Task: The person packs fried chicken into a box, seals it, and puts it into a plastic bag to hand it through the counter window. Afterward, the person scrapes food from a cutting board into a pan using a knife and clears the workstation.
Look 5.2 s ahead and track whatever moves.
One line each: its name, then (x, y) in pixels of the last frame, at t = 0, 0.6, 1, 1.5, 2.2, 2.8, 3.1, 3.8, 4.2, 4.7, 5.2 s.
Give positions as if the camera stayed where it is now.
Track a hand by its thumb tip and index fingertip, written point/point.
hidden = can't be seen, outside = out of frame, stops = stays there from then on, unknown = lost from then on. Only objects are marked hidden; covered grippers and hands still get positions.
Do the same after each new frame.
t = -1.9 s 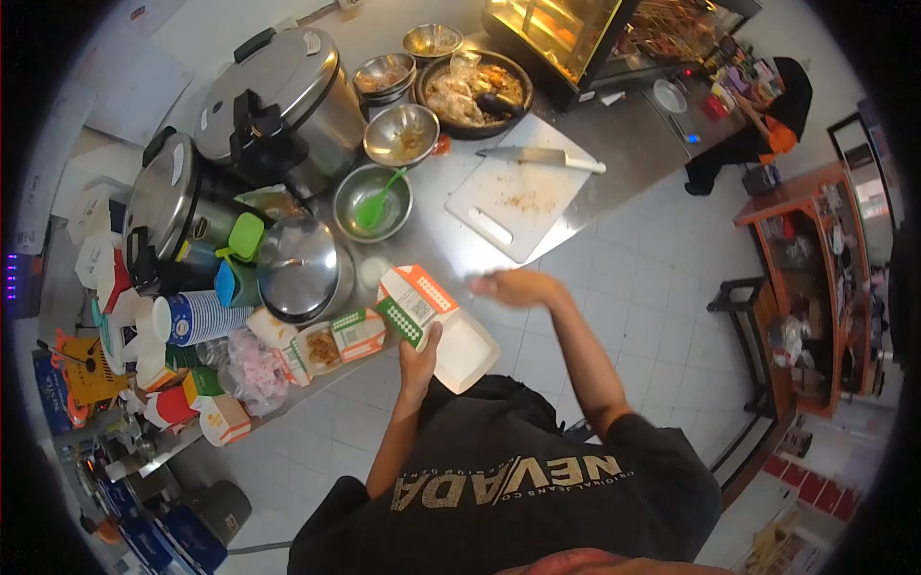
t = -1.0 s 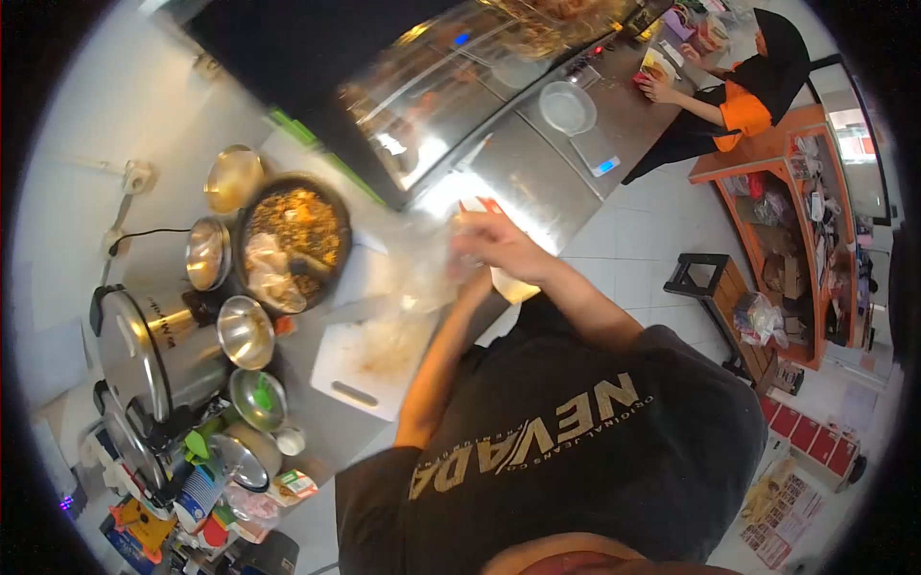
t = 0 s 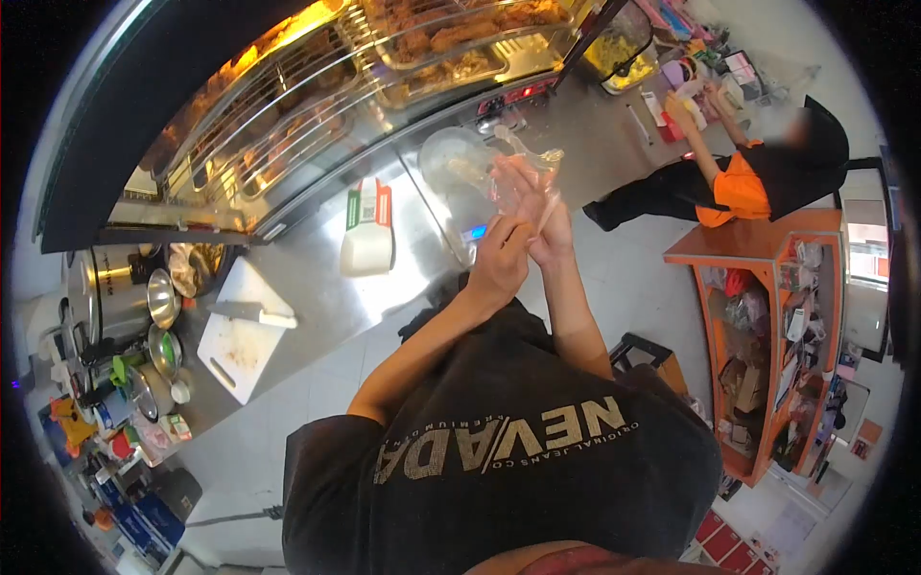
orange, green and white takeout box: (367, 227) (367, 227) (367, 227) (367, 227) (367, 227) (367, 227) (367, 227) (372, 225) (404, 200) (411, 194) (480, 167)
clear disposable plastic glove: (515, 172) (568, 89) (612, 76) (651, 53) (528, 64) (467, 61) (441, 75) (465, 67) (467, 85) (433, 176) (575, 144)
left hand: (531, 237)/(533, 228) (552, 125)/(546, 115) (624, 147)/(628, 132) (605, 146)/(604, 137) (454, 256)/(449, 256) (448, 289)/(444, 290) (414, 291)/(411, 290) (360, 258)/(352, 255) (395, 231)/(388, 223) (399, 226)/(402, 213) (458, 208)/(457, 196)
right hand: (552, 171)/(516, 156) (540, 129)/(525, 124) (582, 93)/(550, 81) (619, 55)/(603, 42) (487, 69)/(475, 58) (425, 65)/(418, 55) (402, 77)/(402, 64) (448, 69)/(460, 75) (464, 98)/(450, 79) (426, 187)/(411, 180) (574, 145)/(563, 144)

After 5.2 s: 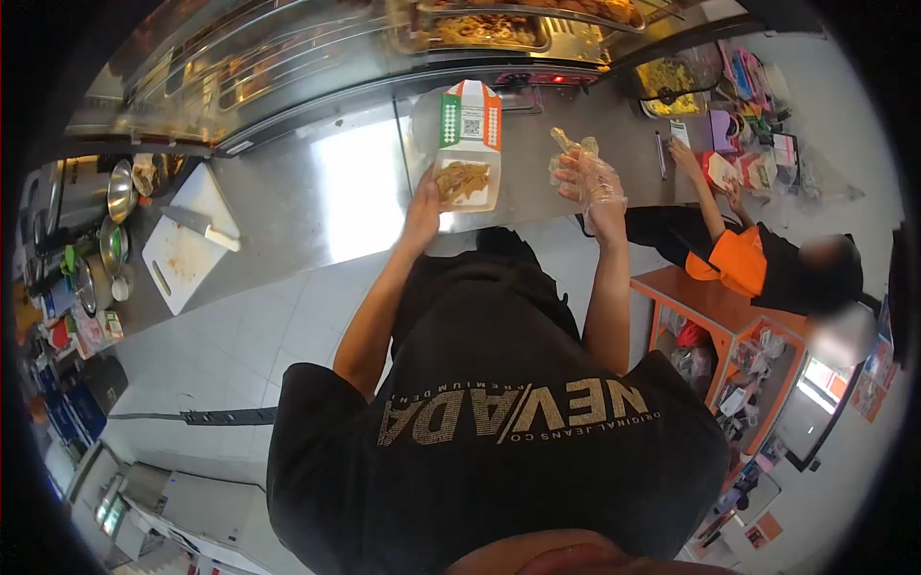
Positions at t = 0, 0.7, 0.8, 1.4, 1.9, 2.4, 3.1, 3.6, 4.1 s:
orange, green and white takeout box: (469, 148) (609, 156) (609, 156) (609, 156) (617, 144) (651, 154) stops
clear disposable plastic glove: (584, 172) (521, 36) (525, 37) (611, 166) (671, 213) (622, 98) (555, 124) (512, 217) (132, 181)
left hand: (432, 180)/(437, 165) (482, 221)/(466, 216) (458, 240)/(448, 236) (471, 171)/(463, 167) (600, 179)/(599, 168) (516, 197)/(516, 197) (471, 242)/(446, 241) (443, 227)/(443, 222) (132, 176)/(122, 174)
right hand: (584, 160)/(573, 153) (506, 32)/(502, 31) (511, 37)/(507, 35) (596, 155)/(593, 146) (669, 203)/(658, 195) (606, 86)/(605, 69) (542, 115)/(529, 97) (559, 222)/(530, 214) (623, 56)/(631, 56)

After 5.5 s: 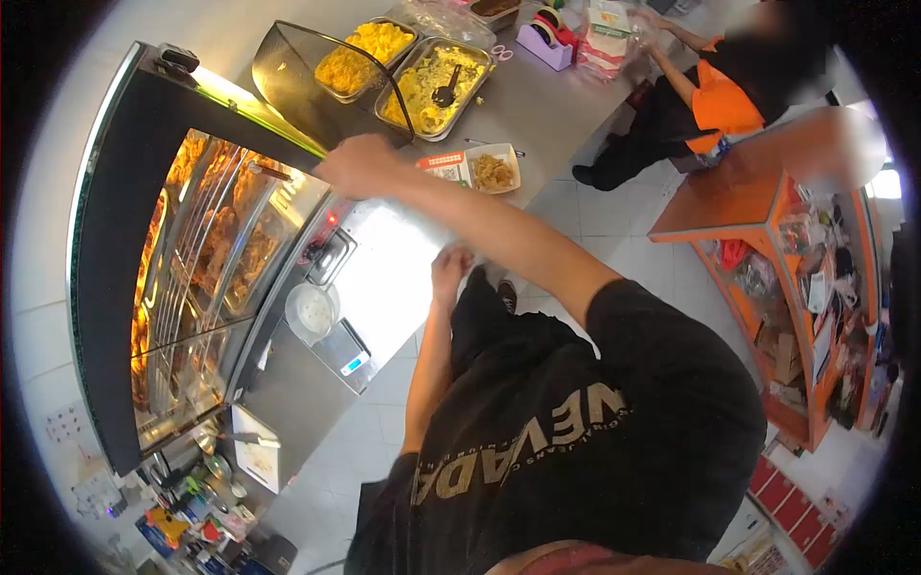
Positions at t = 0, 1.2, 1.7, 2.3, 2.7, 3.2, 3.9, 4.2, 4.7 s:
orange, green and white takeout box: (472, 170) (538, 109) (557, 122) (559, 124) (551, 123) (549, 127) (547, 113) (551, 127) (555, 134)
black-framed glass warmer door: (245, 108) (259, 205) stops
left hand: (461, 247)/(468, 253) (512, 97)/(491, 95) (550, 146)/(549, 126) (562, 148)/(557, 118) (555, 148)/(548, 116) (550, 155)/(535, 132) (528, 130)/(511, 109) (544, 159)/(542, 142) (552, 161)/(550, 135)
right hand: (339, 180)/(342, 178) (525, 72)/(510, 66) (585, 116)/(579, 112) (588, 119)/(582, 106) (573, 124)/(571, 133) (573, 118)/(569, 130) (560, 90)/(544, 82) (583, 116)/(573, 113) (587, 123)/(577, 119)

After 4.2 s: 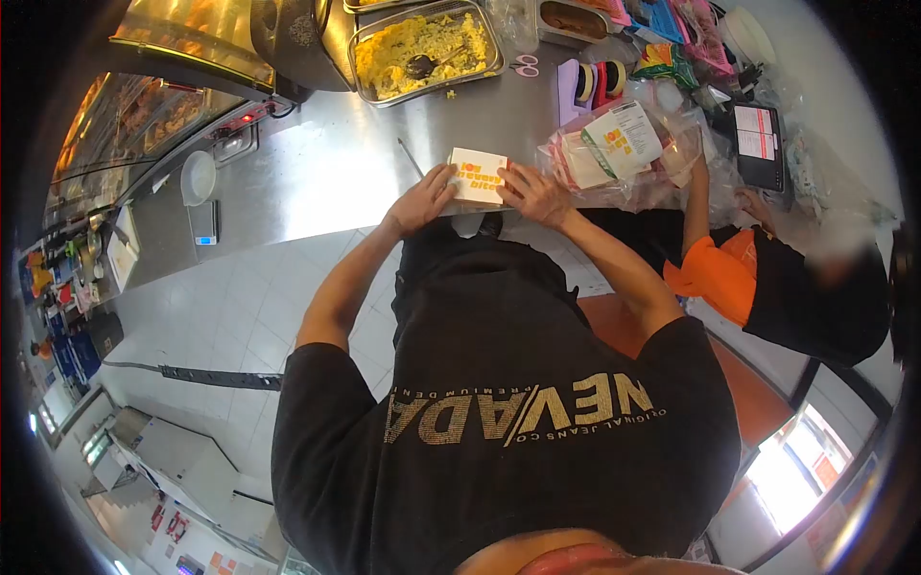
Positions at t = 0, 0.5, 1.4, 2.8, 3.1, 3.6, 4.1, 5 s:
orange, green and white takeout box: (478, 177) (477, 185) (481, 182) (465, 133) (417, 133) (399, 124) (436, 128) (630, 141)
purple tape dispenser: (577, 89) (577, 89) (577, 89) (572, 86) (559, 84) (551, 87) stops
left hand: (440, 200)/(453, 184) (447, 207)/(465, 184) (463, 196)/(464, 184) (462, 168)/(449, 130) (414, 167)/(397, 134) (394, 152)/(379, 129) (417, 149)/(417, 137) (590, 178)/(597, 168)
right hand: (513, 195)/(503, 185) (512, 203)/(503, 192) (488, 208)/(492, 215) (567, 113)/(594, 108) (538, 97)/(552, 103) (538, 115)/(540, 120) (436, 142)/(472, 138) (656, 135)/(634, 124)

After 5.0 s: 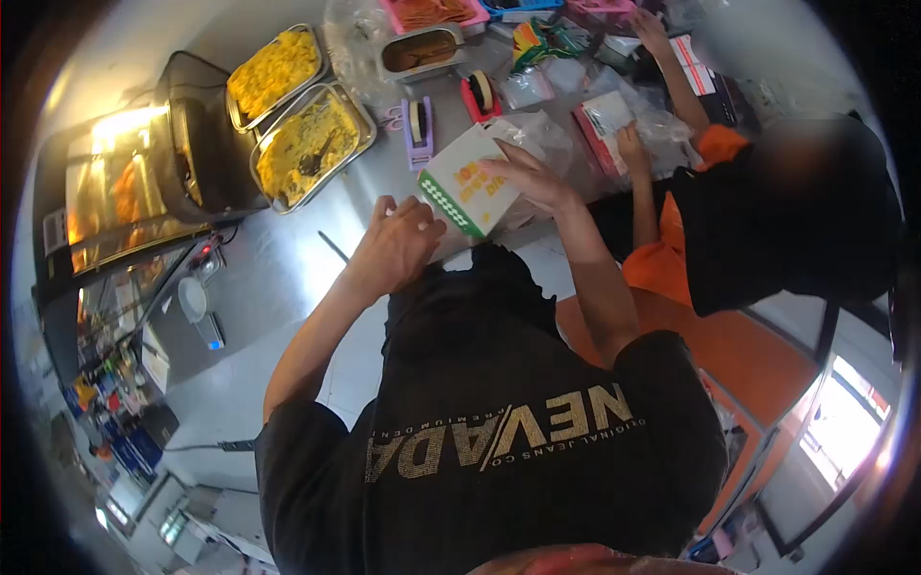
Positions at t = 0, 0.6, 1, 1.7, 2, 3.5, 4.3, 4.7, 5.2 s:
orange, green and white takeout box: (469, 183) (488, 187) (484, 192) (458, 223) (431, 229) (447, 227) (449, 209) stops
clear plastic bag with a labeled box: (535, 147) (536, 151) (533, 159) (530, 173) (510, 184) (514, 190) (520, 190) (509, 194) (512, 196)
left hand: (431, 246)/(439, 231) (447, 240)/(454, 233) (464, 264)/(473, 257) (416, 221)/(417, 222) (392, 234)/(391, 206) (426, 260)/(436, 244) (455, 259)/(478, 238) (448, 253)/(465, 232) (452, 254)/(471, 235)
right hand: (490, 164)/(476, 155) (499, 170)/(488, 177) (501, 161)/(512, 149) (555, 157)/(567, 128) (559, 159)/(555, 138) (522, 206)/(526, 193) (549, 187)/(563, 175) (531, 180)/(550, 185) (544, 185)/(554, 164)

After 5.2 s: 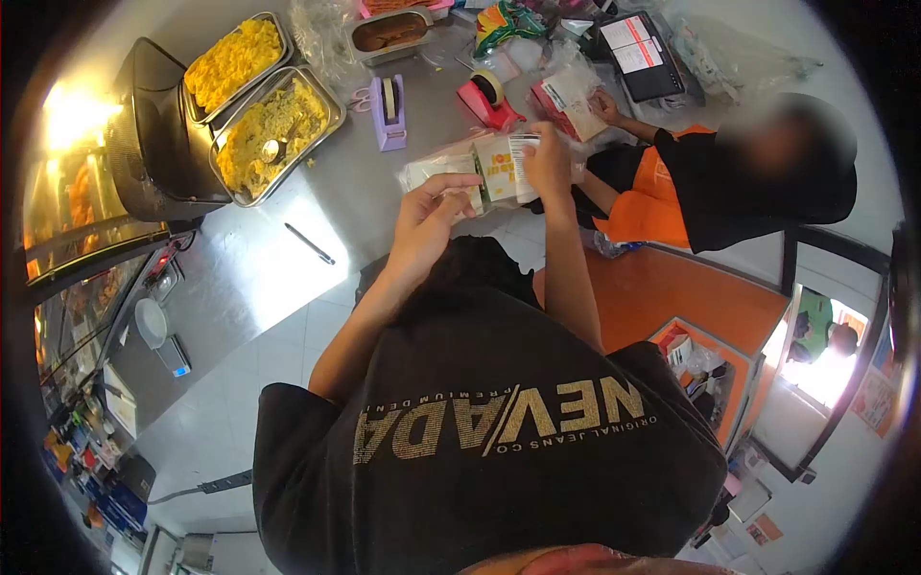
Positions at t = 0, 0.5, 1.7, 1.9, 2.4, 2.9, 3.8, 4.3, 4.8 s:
orange, green and white takeout box: (439, 172) (438, 172) (453, 164) (459, 159) (478, 147) (468, 151) (437, 195) (438, 199) (427, 158)
clear plastic bag with a labeled box: (481, 170) (477, 169) (499, 158) (502, 154) (511, 139) (504, 137) (514, 157) (489, 154) (457, 149)
left hand: (465, 201)/(481, 183) (462, 196)/(472, 173) (470, 181)/(481, 160) (476, 179)/(486, 159) (480, 165)/(480, 150) (455, 167)/(447, 139) (508, 180)/(525, 163) (508, 180)/(534, 158) (465, 180)/(450, 171)
right hand: (524, 147)/(532, 127) (517, 144)/(530, 123) (581, 125)/(598, 128) (572, 127)/(600, 125) (558, 134)/(583, 116) (566, 115)/(569, 102) (572, 127)/(583, 109) (555, 120)/(554, 106) (477, 181)/(476, 134)

